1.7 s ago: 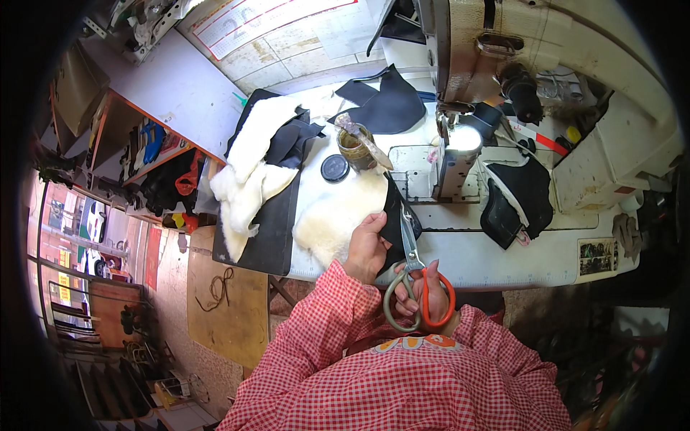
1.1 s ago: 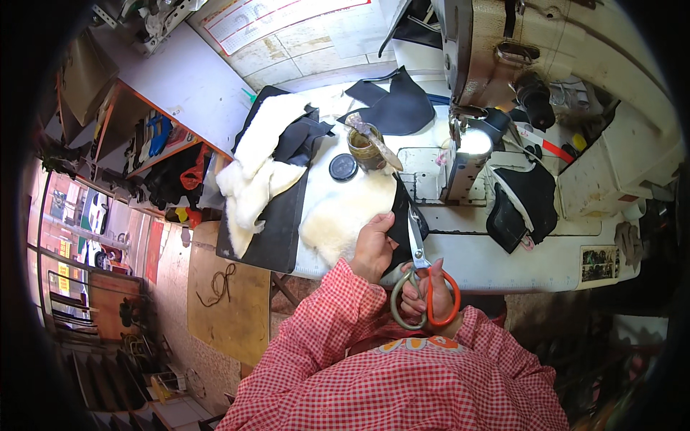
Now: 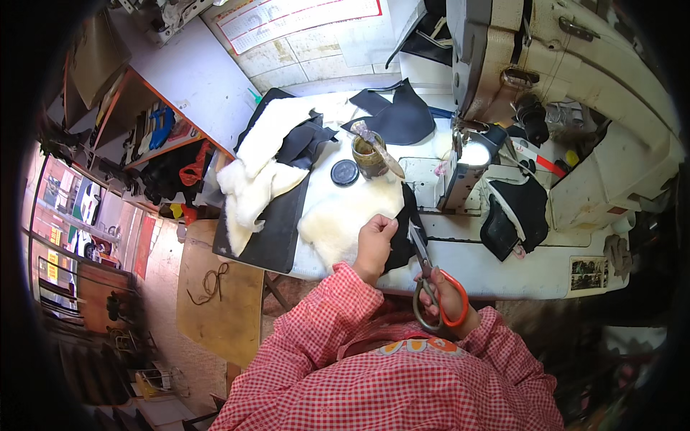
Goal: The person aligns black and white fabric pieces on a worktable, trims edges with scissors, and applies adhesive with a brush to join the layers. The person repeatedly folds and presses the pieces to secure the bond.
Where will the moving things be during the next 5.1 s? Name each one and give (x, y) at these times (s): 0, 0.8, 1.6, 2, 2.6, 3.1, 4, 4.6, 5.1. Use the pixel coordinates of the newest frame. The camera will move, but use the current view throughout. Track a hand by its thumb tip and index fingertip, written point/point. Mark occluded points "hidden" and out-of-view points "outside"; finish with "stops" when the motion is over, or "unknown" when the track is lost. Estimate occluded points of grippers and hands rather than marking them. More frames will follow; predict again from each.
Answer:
scissors with red and grey handles: (428, 275) (425, 275) (459, 302) (556, 288) (554, 268) (551, 250) stops
left hand: (395, 221)/(394, 225) (405, 229)/(400, 226) (409, 253)/(405, 242) (414, 227)/(418, 215) (404, 233)/(411, 226) stops
right hand: (437, 265)/(415, 280) (427, 272)/(415, 284) (461, 299)/(449, 302) (546, 299)/(563, 282) (550, 285)/(564, 266) (453, 251)/(453, 243) (422, 235)/(424, 229) (423, 229)/(425, 224) (422, 230)/(425, 230)

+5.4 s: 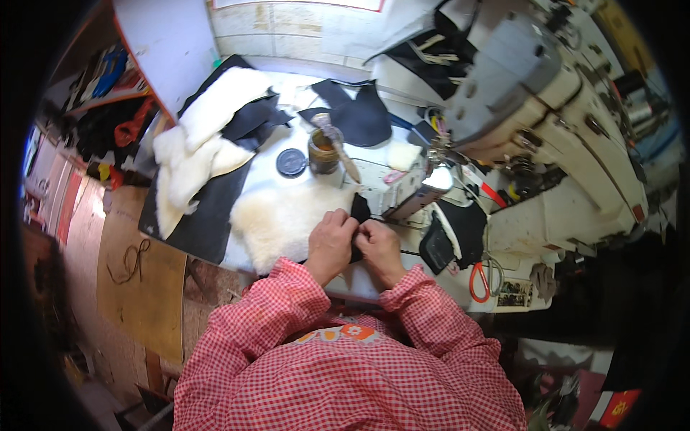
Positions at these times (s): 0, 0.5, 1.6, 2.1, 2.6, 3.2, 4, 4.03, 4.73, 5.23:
scissors with red and grey handles: (485, 266) (485, 266) (472, 307) (361, 286) (357, 283) (359, 280) (461, 302) (470, 298) (485, 260) (485, 260)
left hand: (350, 233)/(353, 228) (344, 228)/(343, 227) (331, 227)/(331, 225) (331, 225)/(331, 224) (330, 226)/(331, 226) (330, 227)/(331, 226) (339, 277)/(332, 275) (340, 286)/(333, 283) (340, 263)/(329, 233) (338, 249)/(331, 244)
right hand: (358, 234)/(360, 232) (430, 266)/(433, 256) (457, 313)/(473, 298) (356, 295)/(349, 293) (352, 288)/(346, 298) (355, 281)/(348, 295) (444, 303)/(460, 290) (457, 300)/(474, 288) (426, 269)/(429, 257) (354, 240)/(356, 237)

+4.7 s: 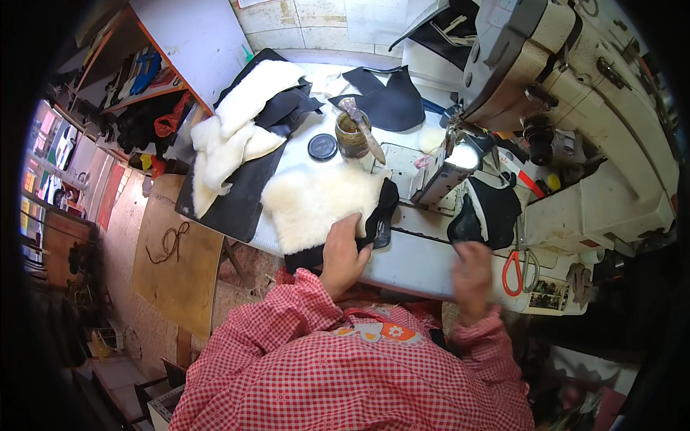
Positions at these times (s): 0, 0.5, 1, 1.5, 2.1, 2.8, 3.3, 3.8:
left hand: (368, 247)/(358, 216) (367, 234)/(361, 228) (365, 234)/(359, 227) (364, 233)/(357, 230) (364, 233)/(355, 231) (359, 254)/(372, 240) (372, 255)/(374, 232) (359, 228)/(358, 213)
right hand: (456, 260)/(459, 247) (384, 226)/(386, 223) (371, 279)/(374, 272) (379, 276)/(377, 267) (376, 263)/(376, 256) (380, 232)/(384, 232) (373, 236)/(374, 235) (373, 231)/(380, 231)

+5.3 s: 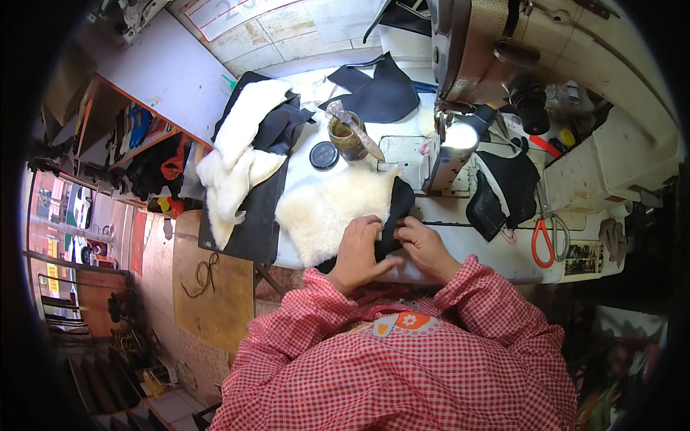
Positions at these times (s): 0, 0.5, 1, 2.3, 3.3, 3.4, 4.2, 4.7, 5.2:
left hand: (391, 249)/(380, 227) (338, 210)/(340, 206) (375, 251)/(385, 233) (397, 277)/(402, 246) (388, 228)/(382, 225) (387, 228)/(381, 225) (391, 260)/(397, 232) (390, 258)/(398, 233) (385, 258)/(394, 238)
right hand: (400, 240)/(394, 238) (397, 250)/(393, 247) (394, 227)/(404, 226) (408, 252)/(403, 240) (404, 259)/(399, 245) (405, 258)/(398, 244) (412, 219)/(421, 202) (416, 207)/(415, 202) (416, 217)/(414, 212)

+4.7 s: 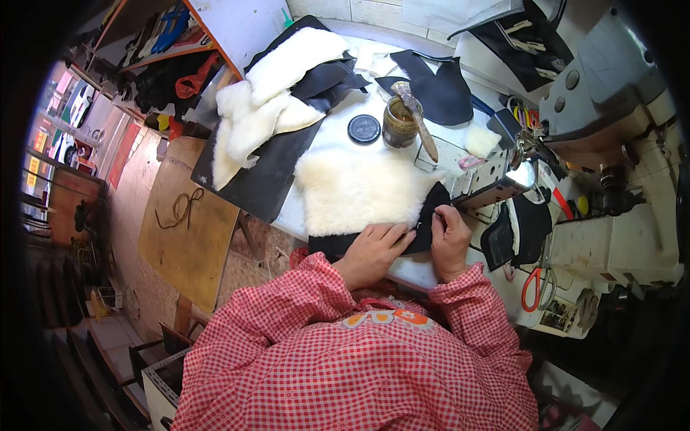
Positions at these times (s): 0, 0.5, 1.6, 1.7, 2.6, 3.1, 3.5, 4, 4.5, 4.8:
white fleece piece with black fabric border: (365, 198) (370, 194) (362, 181) (362, 180) (362, 186) (361, 184) (361, 185) (363, 184) (361, 182) (358, 178)
left hand: (395, 255)/(412, 233) (389, 253)/(405, 236) (365, 253)/(369, 225) (364, 255)/(371, 225) (351, 258)/(363, 241) (364, 272)/(369, 250) (380, 261)/(381, 244) (394, 248)/(393, 243) (383, 230)/(382, 226) (369, 213)/(367, 213)
right hand: (437, 214)/(438, 209) (433, 224)/(432, 218) (379, 253)/(378, 245) (375, 259)/(376, 251) (384, 251)/(376, 241) (406, 243)/(398, 234) (406, 247)/(401, 237) (411, 249)/(414, 227) (406, 247)/(418, 218) (408, 245)/(421, 213)

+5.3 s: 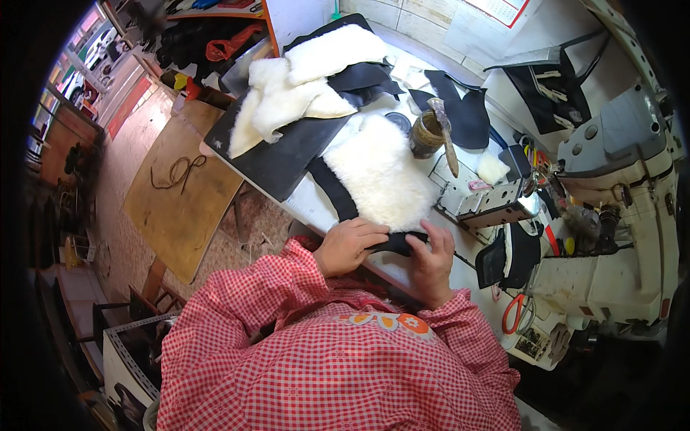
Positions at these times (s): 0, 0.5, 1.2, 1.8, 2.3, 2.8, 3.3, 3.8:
left hand: (374, 251)/(384, 238) (359, 250)/(380, 244) (358, 256)/(380, 237) (356, 256)/(380, 245) (354, 257)/(378, 250) (350, 266)/(363, 247) (360, 265)/(369, 248) (363, 265)/(373, 254)
right hand: (412, 253)/(412, 236) (417, 258)/(411, 250) (382, 263)/(385, 251) (388, 266)/(388, 256) (376, 262)/(379, 246) (373, 271)/(370, 246) (373, 230)/(380, 217) (379, 228)/(381, 228)

